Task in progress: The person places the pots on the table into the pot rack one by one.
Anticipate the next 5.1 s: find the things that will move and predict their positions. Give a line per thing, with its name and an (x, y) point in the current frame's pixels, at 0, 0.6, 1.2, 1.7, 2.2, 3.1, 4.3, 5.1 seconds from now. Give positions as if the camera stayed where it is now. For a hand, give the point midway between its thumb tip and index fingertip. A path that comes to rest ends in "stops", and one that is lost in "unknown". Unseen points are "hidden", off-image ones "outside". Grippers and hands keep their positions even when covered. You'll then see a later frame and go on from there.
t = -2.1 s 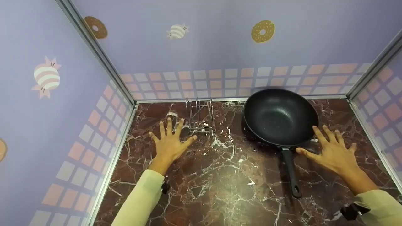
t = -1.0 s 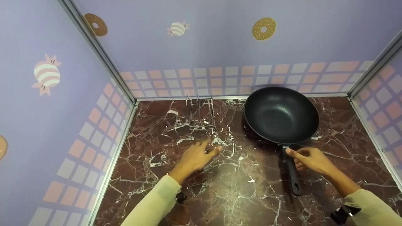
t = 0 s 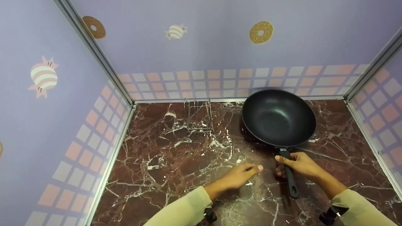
left hand: (258, 164) (276, 171) (285, 178) (292, 180) (296, 178) (295, 175) (289, 175) (283, 178)
right hand: (275, 158) (273, 156) (272, 156) (272, 154) (274, 153) (275, 153) (275, 151) (269, 148)

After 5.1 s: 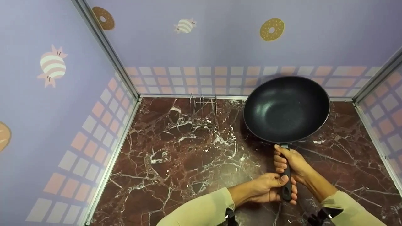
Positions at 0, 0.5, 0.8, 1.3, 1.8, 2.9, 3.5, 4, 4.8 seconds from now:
black frying pan: (286, 112) (283, 106) (280, 102) (276, 98) (268, 94) (259, 82) (252, 77) (244, 72) (227, 71)
left hand: (288, 177) (285, 174) (282, 172) (279, 172) (273, 171) (261, 166) (254, 165) (246, 164) (233, 161)
right hand: (275, 147) (271, 144) (268, 143) (264, 140) (258, 134) (247, 133) (238, 130) (231, 127) (216, 125)

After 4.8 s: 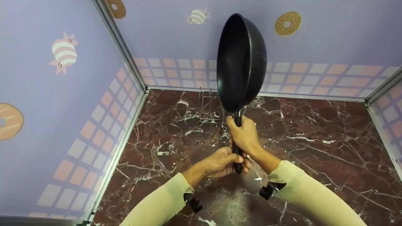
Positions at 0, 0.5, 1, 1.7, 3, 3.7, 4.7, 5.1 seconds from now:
black frying pan: (241, 65) (230, 66) (226, 66) (218, 67) (205, 75) (205, 81) (205, 84) (204, 85)
left hand: (242, 157) (233, 155) (225, 154) (214, 154) (204, 151) (202, 152) (204, 157) (205, 158)
right hand: (226, 120) (217, 119) (209, 118) (202, 117) (194, 121) (192, 123) (193, 126) (193, 128)

